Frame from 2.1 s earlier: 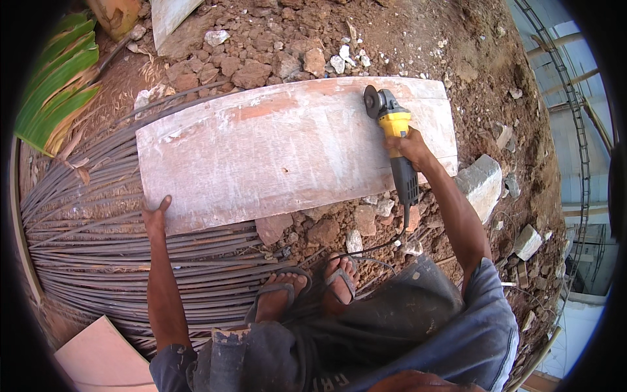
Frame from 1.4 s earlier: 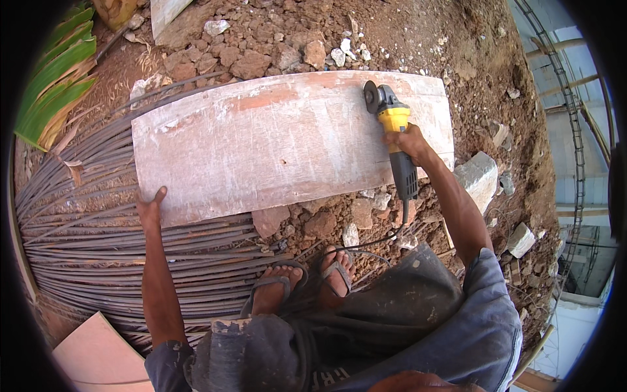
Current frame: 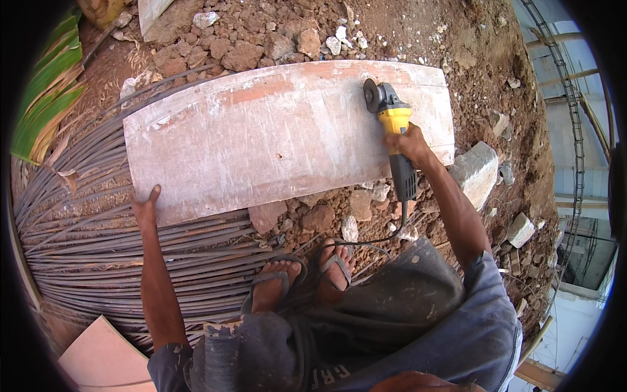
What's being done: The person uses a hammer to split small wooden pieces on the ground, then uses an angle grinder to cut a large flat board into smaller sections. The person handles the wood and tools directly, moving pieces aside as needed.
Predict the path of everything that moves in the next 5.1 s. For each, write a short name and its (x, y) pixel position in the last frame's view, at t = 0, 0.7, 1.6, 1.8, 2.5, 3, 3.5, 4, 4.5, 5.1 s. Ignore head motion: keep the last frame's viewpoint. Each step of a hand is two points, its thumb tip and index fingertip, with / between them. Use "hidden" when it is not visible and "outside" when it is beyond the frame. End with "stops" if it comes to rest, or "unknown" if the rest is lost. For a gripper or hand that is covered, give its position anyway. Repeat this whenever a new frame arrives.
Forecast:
yellow and black angle grinder: (396, 129) (398, 136) (398, 143) (399, 145) (398, 151) (400, 156) (401, 160) (401, 164) (401, 169) (399, 172)
right hand: (386, 137)/(387, 131) (387, 144)/(388, 139) (389, 152)/(390, 146) (389, 153)/(389, 148) (387, 160)/(388, 154) (389, 167)/(392, 162) (388, 168)/(391, 162) (389, 172)/(392, 168) (389, 178)/(391, 171) (389, 185)/(391, 174)

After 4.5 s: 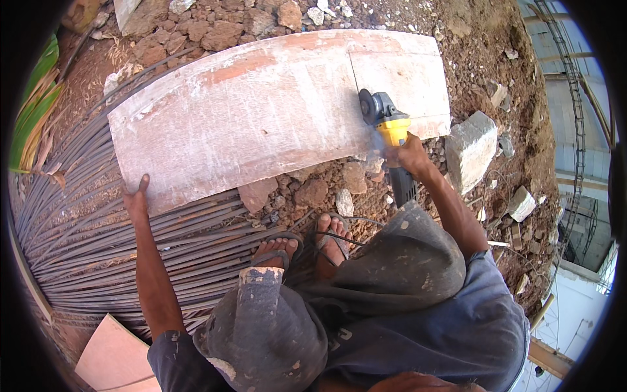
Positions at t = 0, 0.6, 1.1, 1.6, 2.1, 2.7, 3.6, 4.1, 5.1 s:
yellow and black angle grinder: (395, 138) (394, 142) (393, 144) (395, 145) (416, 150) (424, 181) (402, 185) (385, 203) (428, 198)
large whitish plywood board: (275, 108) (276, 107) (275, 107) (276, 106) (288, 104) (288, 104) (288, 104) (288, 104) (286, 89)
left hand: (147, 175)/(130, 175) (145, 175)/(128, 176) (146, 175)/(128, 176) (146, 175)/(124, 180) (195, 176)/(180, 169) (382, 213)/(369, 214) (379, 227)/(373, 207) (358, 240)/(348, 210) (203, 46)/(175, 50)
right hand: (382, 148)/(384, 141) (383, 156)/(385, 144) (384, 159)/(388, 148) (384, 160)/(387, 148) (403, 159)/(404, 152) (414, 176)/(410, 176) (396, 183)/(387, 171) (366, 199)/(370, 196) (413, 196)/(415, 190)

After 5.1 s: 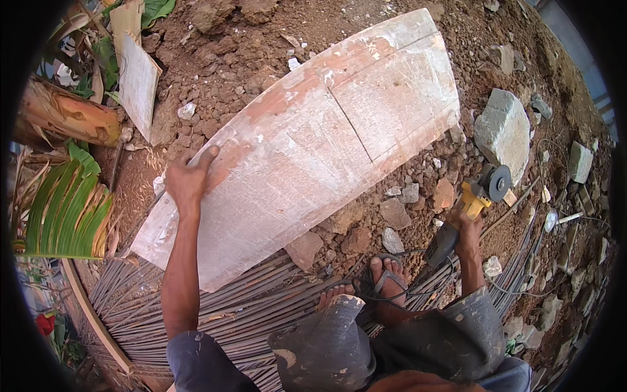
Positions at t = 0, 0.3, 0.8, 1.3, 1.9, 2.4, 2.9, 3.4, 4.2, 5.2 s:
yellow and black angle grinder: (471, 208) (467, 186) (419, 96) (417, 98) (431, 71) stops
large whitish plywood board: (302, 152) (213, 142) (220, 146) (223, 147) (227, 151) (226, 157) (231, 171) (237, 169) (301, 224) (304, 265)
left hand: (208, 149)/(191, 156) (113, 215)/(112, 233) (129, 229)/(127, 240) (131, 227)/(123, 235) (133, 230)/(124, 237) (147, 227)/(132, 232) (158, 228)/(134, 223) (166, 231)/(138, 227) (219, 322)/(211, 300) (293, 326)/(286, 303)
right hand: (456, 212)/(457, 204) (454, 189)/(458, 178) (408, 99)/(419, 102) (407, 99)/(423, 96) (416, 73)/(437, 73) (323, 35)/(345, 11) (346, 61)/(371, 39) (351, 55)/(357, 44) (451, 78)/(417, 72) (338, 116)/(318, 87)

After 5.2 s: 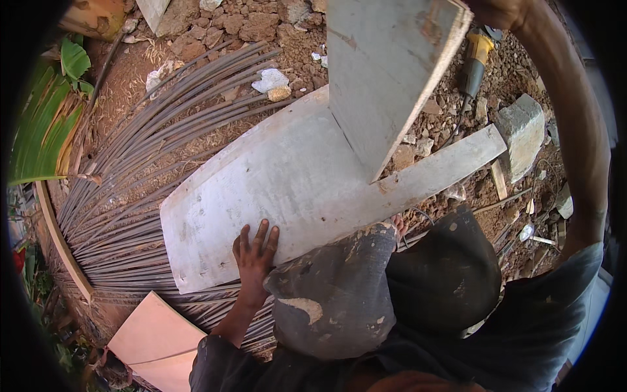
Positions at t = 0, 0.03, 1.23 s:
right hand: (451, 35)/(412, 6) (438, 29)/outside outside

